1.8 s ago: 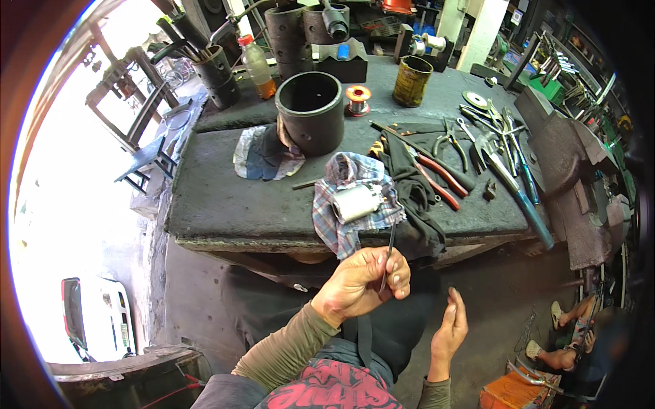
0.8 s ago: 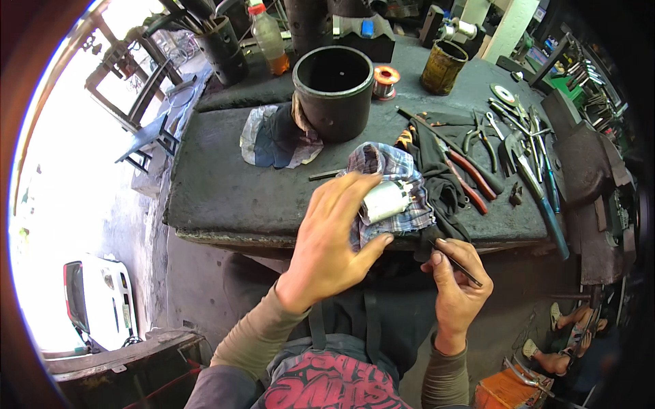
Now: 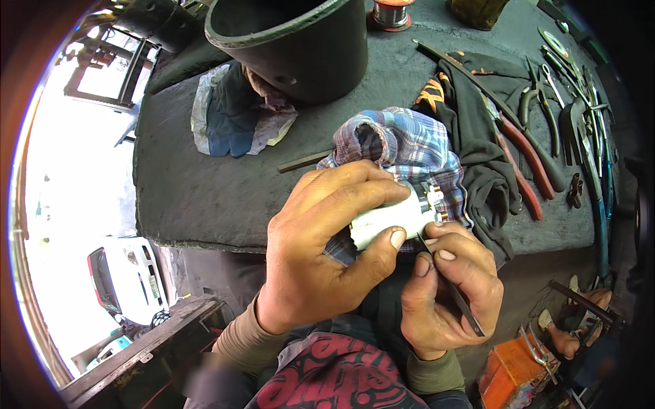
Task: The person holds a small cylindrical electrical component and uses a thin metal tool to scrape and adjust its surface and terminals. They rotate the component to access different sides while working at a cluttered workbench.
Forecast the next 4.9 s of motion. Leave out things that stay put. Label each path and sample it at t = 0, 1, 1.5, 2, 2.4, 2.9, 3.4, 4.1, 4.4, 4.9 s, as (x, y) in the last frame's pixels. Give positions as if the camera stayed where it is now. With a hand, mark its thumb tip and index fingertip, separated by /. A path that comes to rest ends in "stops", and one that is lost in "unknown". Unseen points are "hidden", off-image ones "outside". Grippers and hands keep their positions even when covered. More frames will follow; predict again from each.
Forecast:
thin flat metal blade: (451, 286) (434, 267) (462, 276) (449, 278) (443, 278) stops
right hand: (412, 256)/(442, 252) (400, 255)/(432, 253) (429, 265)/(463, 254) (411, 252)/(438, 253) (405, 255)/(431, 252) (403, 252)/(429, 253) (400, 253)/(427, 252) (412, 250)/(432, 246) (404, 253)/(430, 246) (407, 252)/(428, 245)

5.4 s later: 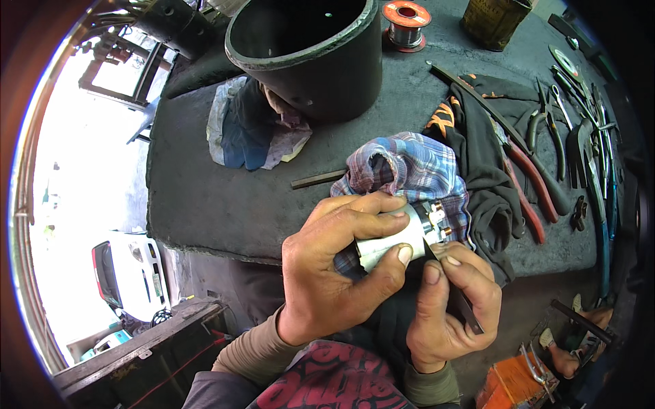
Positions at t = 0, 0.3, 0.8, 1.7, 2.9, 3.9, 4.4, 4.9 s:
silver cylindrical solenoid with white tape: (396, 237) (396, 233) (397, 231) hidden (396, 221) stops
thin flat metal blade: (453, 288) (445, 295) (441, 293) (441, 296) (455, 287) (443, 286) (443, 289) (443, 291)
right hand: (417, 267)/(444, 262) (418, 271)/(437, 268) (408, 269)/(432, 267) (409, 271)/(431, 270) (422, 266)/(447, 260) (412, 258)/(434, 255) (414, 260)/(433, 256) (414, 262)/(434, 262)

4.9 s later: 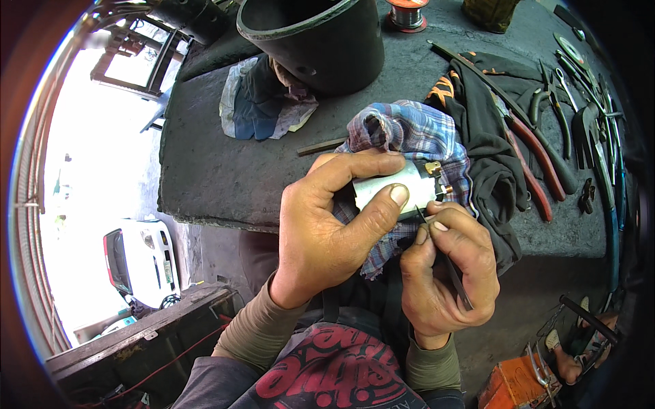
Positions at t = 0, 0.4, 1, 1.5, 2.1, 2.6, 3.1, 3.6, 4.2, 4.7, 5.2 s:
silver cylindrical solenoid with white tape: (396, 187) (396, 188) (403, 189) (391, 192) (389, 217) (386, 218) (388, 218) (392, 212) (390, 219) stops
thin flat metal blade: (445, 260) (446, 260) (466, 246) (483, 248) (463, 267) (437, 285) (454, 282) (452, 281) (439, 288) (431, 287) (429, 284)
left hand: (397, 195)/(394, 163) (398, 195)/(392, 162) (396, 218)/(416, 152) (415, 210)/(384, 119) (392, 247)/(377, 159) (390, 250)/(376, 159) (383, 236)/(380, 157) (387, 230)/(385, 147) (389, 244)/(392, 157) unknown
right hand: (416, 230)/(434, 226) (417, 231)/(435, 227) (439, 225)/(455, 216) (464, 230)/(474, 221) (433, 251)/(452, 241) (400, 258)/(417, 253) (420, 261)/(442, 258) (418, 264)/(437, 256) (404, 262)/(425, 259) (400, 257)/(415, 252) (400, 254)/(414, 249)

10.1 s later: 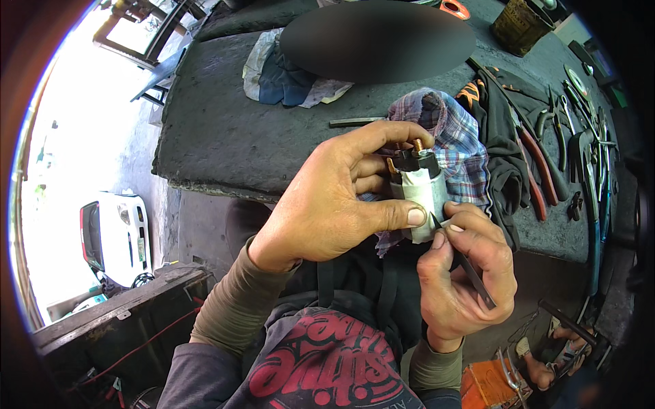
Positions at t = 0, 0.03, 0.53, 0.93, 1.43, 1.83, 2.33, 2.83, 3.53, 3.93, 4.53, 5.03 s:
silver cylindrical solenoid with white tape: hidden hidden (420, 190) (420, 189) (420, 190) (420, 190) (420, 191) (421, 190) (421, 191) (421, 191) (421, 190) (409, 204)
right hand: (431, 237)/(452, 229) (431, 237)/(452, 229) (432, 234)/(452, 227) (433, 236)/(453, 231) (433, 239)/(453, 234) (436, 243)/(451, 239) (436, 245)/(451, 241) (436, 251)/(458, 246) (432, 248)/(452, 245) (430, 245)/(450, 239) (432, 245)/(454, 241) (447, 250)/(470, 243)

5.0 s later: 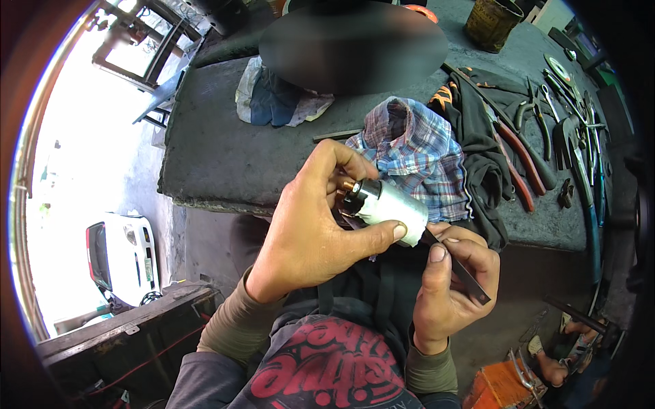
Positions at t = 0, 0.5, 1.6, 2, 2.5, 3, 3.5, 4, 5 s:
silver cylindrical solenoid with white tape: (389, 211) (395, 189) (423, 185) (433, 181) (437, 190) (417, 187) (422, 189) stops
thin flat metal blade: (456, 266) (467, 242) hidden hidden (478, 271) (460, 256) (432, 251) (427, 252) (424, 254)
left hand: (399, 230)/(365, 169) (405, 207)/(393, 163) (405, 213)/(436, 130) (413, 203)/(440, 132) (412, 198)/(474, 164) (376, 196)/(390, 168) (390, 206)/(395, 177) (389, 211)/(395, 179) (389, 215)/(396, 180)
right hand: (430, 252)/(452, 243) (445, 227)/(463, 218) (484, 219)/(482, 209) (475, 223)/(474, 211) (457, 272)/(461, 262) (427, 236)/(455, 229) (403, 226)/(419, 217) (397, 227)/(415, 220) (393, 227)/(415, 224)

